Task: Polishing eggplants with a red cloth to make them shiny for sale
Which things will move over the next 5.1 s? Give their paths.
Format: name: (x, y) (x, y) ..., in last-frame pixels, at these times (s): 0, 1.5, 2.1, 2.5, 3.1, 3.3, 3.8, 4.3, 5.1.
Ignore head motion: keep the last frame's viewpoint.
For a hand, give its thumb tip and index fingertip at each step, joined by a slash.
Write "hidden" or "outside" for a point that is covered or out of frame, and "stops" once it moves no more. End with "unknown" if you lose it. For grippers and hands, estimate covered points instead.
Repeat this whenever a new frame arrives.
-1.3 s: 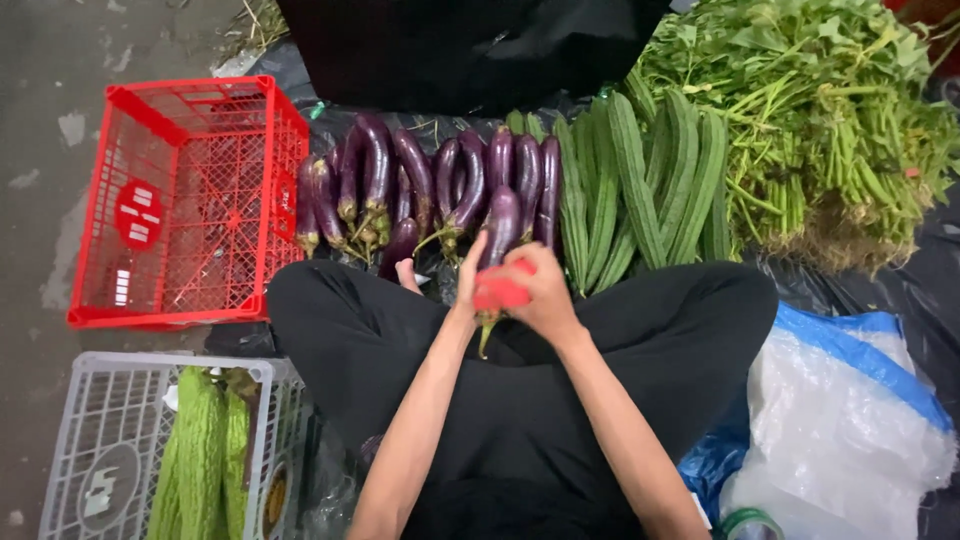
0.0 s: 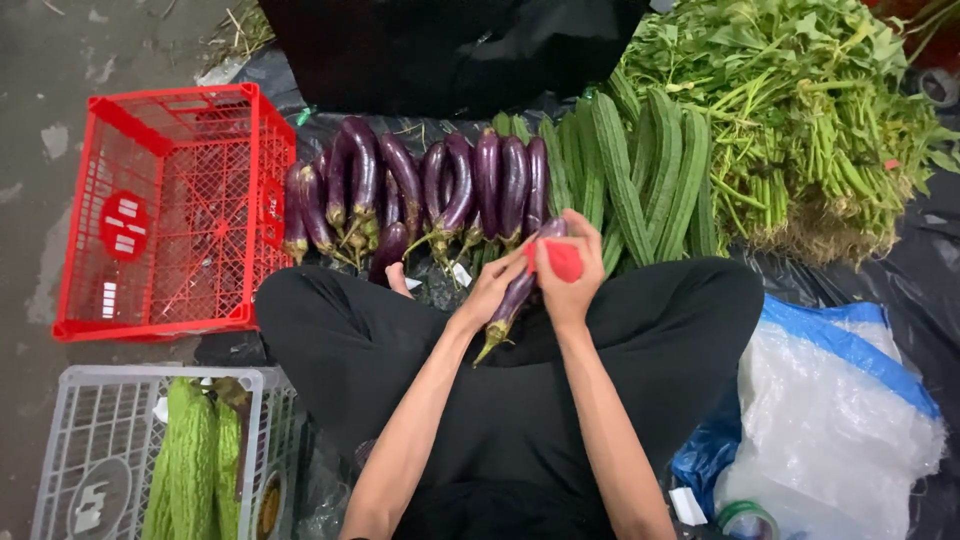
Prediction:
long purple eggplant: (522, 282) (490, 295) (514, 326) (495, 299) (484, 251) (490, 216) (505, 263) (510, 251) (507, 247)
red cloth: (559, 260) (513, 305) (548, 300) (523, 278) (511, 304) (510, 224) (553, 215) (568, 205) (578, 206)
left hand: (535, 259)/(543, 241) (481, 266)/(472, 234) (508, 304)/(499, 260) (484, 260)/(487, 248) (482, 211)/(483, 198) (483, 195)/(489, 175) (508, 229)/(510, 216) (511, 222)/(521, 205) (502, 225)/(525, 199)
right hand: (537, 239)/(547, 238) (491, 287)/(495, 277) (540, 281)/(529, 269) (507, 258)/(510, 257) (477, 309)/(480, 298) (475, 219)/(496, 201) (527, 189)/(534, 188) (561, 181)/(572, 179) (566, 183)/(562, 178)

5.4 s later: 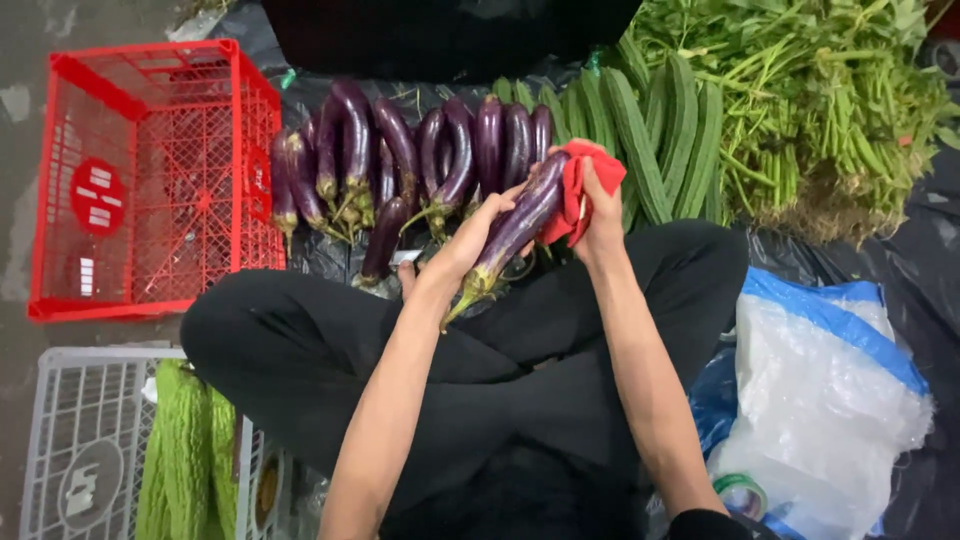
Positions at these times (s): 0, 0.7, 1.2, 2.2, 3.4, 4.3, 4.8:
long purple eggplant: (514, 228) (511, 233) (460, 192) (528, 215) (520, 220) (527, 244) (489, 200)
red cloth: (585, 186) (578, 193) (493, 242) (585, 196) (550, 210) (590, 197) (492, 276)
left hand: (515, 202)/(536, 179) (518, 205)/(536, 177) (426, 159)/(462, 172) (526, 197)/(532, 163) (509, 191)/(527, 173) (534, 214)/(550, 194) (475, 174)/(486, 146)
right hand: (587, 159)/(576, 144) (570, 166)/(564, 157) (459, 264)/(462, 251) (552, 177)/(564, 172) (523, 197)/(536, 195) (590, 157)/(576, 149) (455, 287)/(472, 266)

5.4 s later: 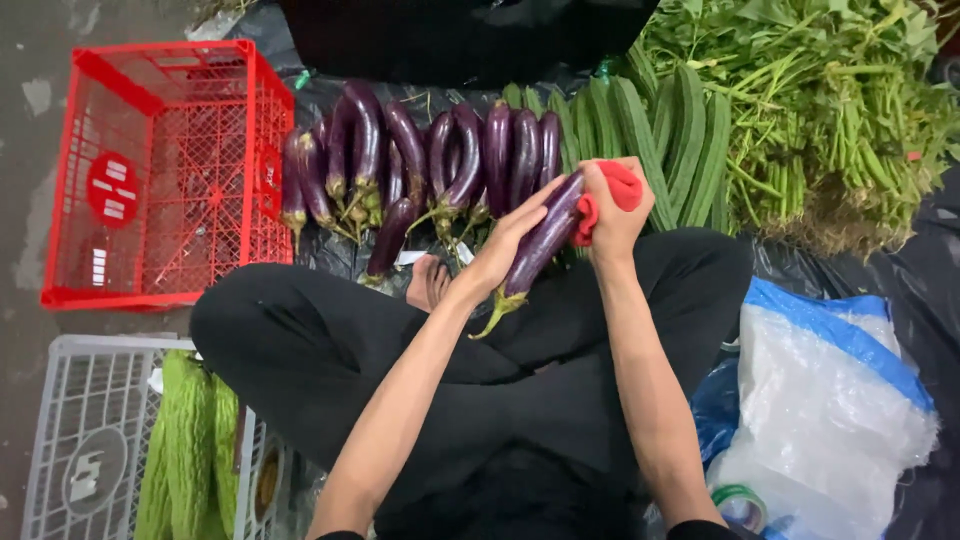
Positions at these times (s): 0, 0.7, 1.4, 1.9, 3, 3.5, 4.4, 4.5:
long purple eggplant: (542, 240) (517, 212) (537, 237) (550, 262) (506, 224) (485, 213) (475, 198) (487, 196)
red cloth: (607, 195) (539, 228) (582, 210) (614, 205) (513, 232) (507, 224) (495, 228) (499, 219)
left hand: (556, 214)/(573, 181) (502, 189)/(521, 169) (553, 211)/(554, 183) (556, 237)/(572, 232) (501, 191)/(498, 179) (473, 180)/(472, 162) (445, 180)/(465, 193) (460, 179)/(478, 194)
right hand: (587, 165)/(596, 167) (511, 215)/(524, 209) (582, 181)/(618, 155) (617, 161)/(609, 173) (485, 230)/(530, 156) (481, 232)/(498, 169) (483, 244)/(489, 208) (487, 230)/(494, 196)

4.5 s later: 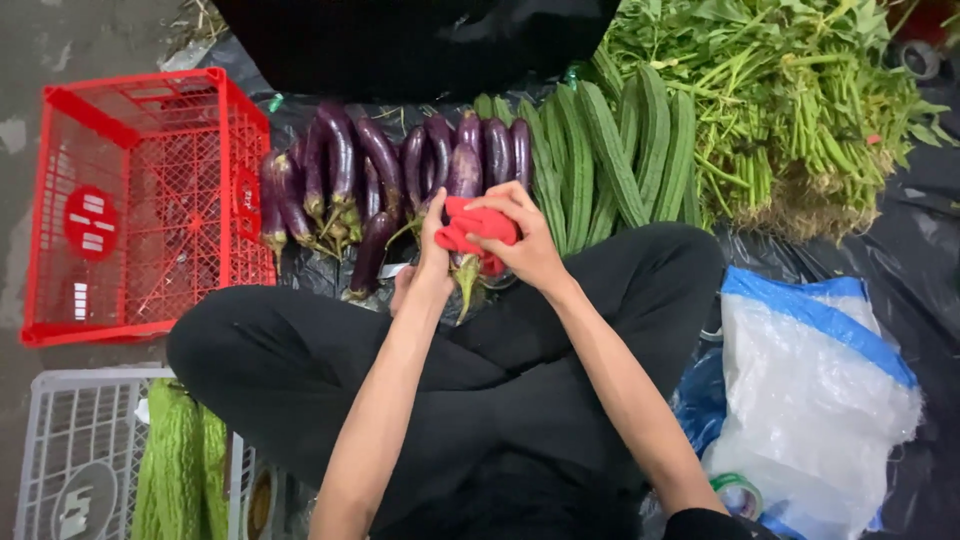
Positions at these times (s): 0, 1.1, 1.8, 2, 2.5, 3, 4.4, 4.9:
long purple eggplant: (465, 207) (497, 243) (449, 208) (443, 213) (445, 210) (458, 206) (444, 206) (477, 209)
red cloth: (475, 229) (545, 190) (475, 265) (474, 261) (468, 274) (482, 249) (493, 264) (509, 231)
left hand: (437, 193)/(457, 206) (508, 211)/(511, 206) (427, 183)/(443, 189) (417, 189)/(440, 199) (425, 183)/(431, 164) (440, 189)/(443, 174) (403, 179)/(450, 202) (465, 195)/(467, 188)
right hand: (465, 241)/(468, 207) (525, 168)/(529, 167) (459, 289)/(457, 260) (453, 275)/(453, 247) (446, 296)/(443, 270) (459, 259)/(461, 237) (467, 271)/(471, 256) (486, 228)/(497, 210)

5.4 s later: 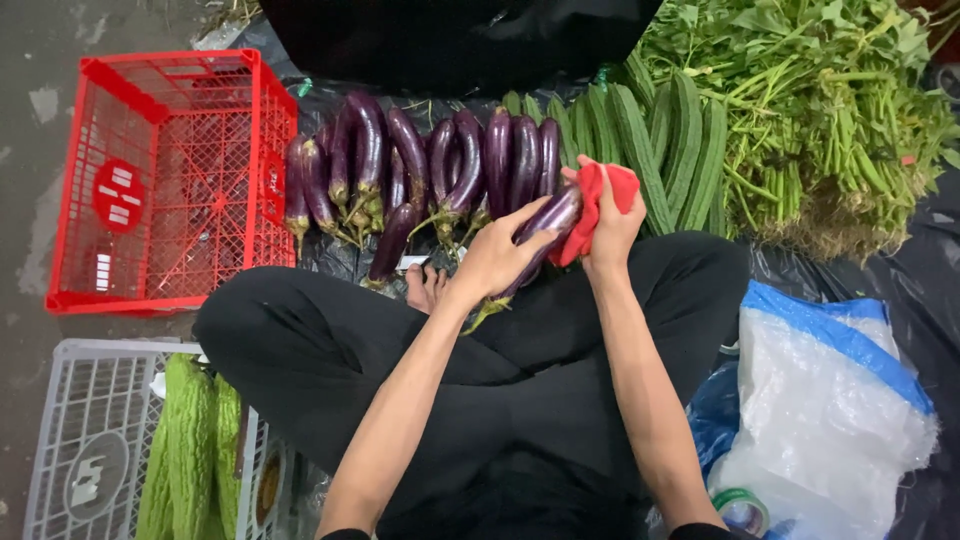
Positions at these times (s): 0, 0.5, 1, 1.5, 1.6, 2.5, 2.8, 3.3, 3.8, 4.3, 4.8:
long purple eggplant: (533, 243) (540, 259) (509, 232) (511, 228) (516, 232) (501, 213) (488, 214) (511, 223) (518, 248) (530, 256) (505, 230)
red cloth: (595, 202) (602, 206) (535, 194) (536, 210) (551, 203) (522, 222) (509, 266) (531, 238) (577, 225) (577, 216) (549, 215)
left hand: (558, 238)/(551, 203) (560, 258)/(564, 230) (505, 191)/(525, 189) (478, 173)/(521, 170) (495, 182)/(533, 184) (488, 182)/(496, 184) (467, 167)/(492, 187) (504, 179)/(520, 197) (536, 192)/(540, 261) (547, 219)/(553, 241) (500, 185)/(519, 204)
right hand: (602, 170)/(602, 170) (592, 169)/(600, 181) (523, 194)/(540, 181) (501, 216)/(579, 142) (514, 201)/(573, 143) (489, 234)/(517, 212) (489, 291)/(501, 254) (506, 219)/(530, 209) (571, 197)/(555, 156) (582, 174)/(568, 165) (527, 197)/(538, 187)

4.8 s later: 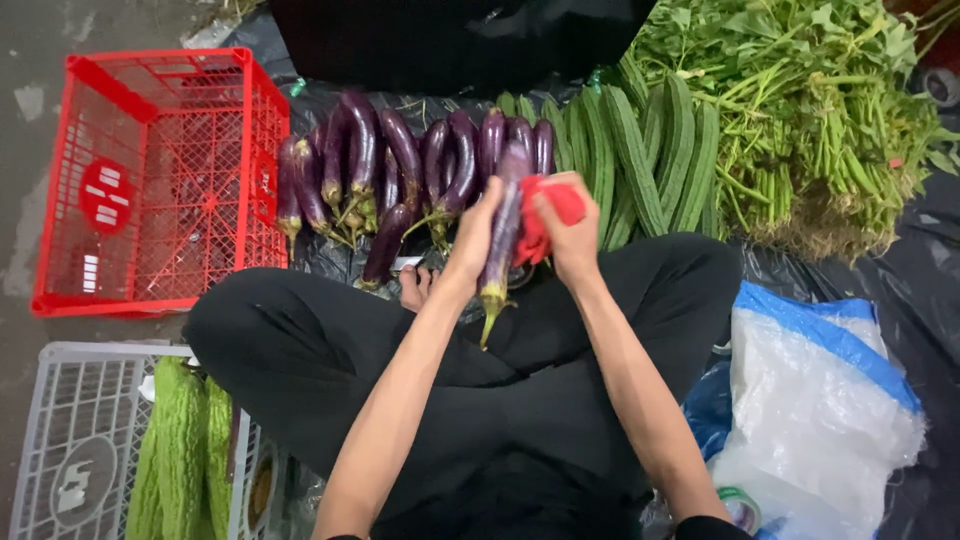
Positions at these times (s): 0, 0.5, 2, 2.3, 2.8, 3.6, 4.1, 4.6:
long purple eggplant: (504, 228) (478, 212) (534, 241) (517, 220) (481, 208) (532, 241) (509, 222) (479, 204)
red cloth: (547, 213) (505, 248) (591, 193) (549, 195) (503, 247) (591, 200) (544, 218) (509, 250)
left hand: (499, 183)/(517, 202) (441, 178)/(465, 184) (549, 210)/(545, 225) (511, 192)/(531, 218) (457, 184)/(470, 190) (556, 230)/(548, 208) (503, 187)/(511, 191) (467, 163)/(475, 176)
right hand: (526, 195)/(537, 186) (479, 252)/(487, 233) (599, 154)/(600, 158) (533, 182)/(553, 175) (475, 271)/(478, 241) (592, 165)/(597, 177) (517, 209)/(538, 175) (480, 284)/(481, 251)

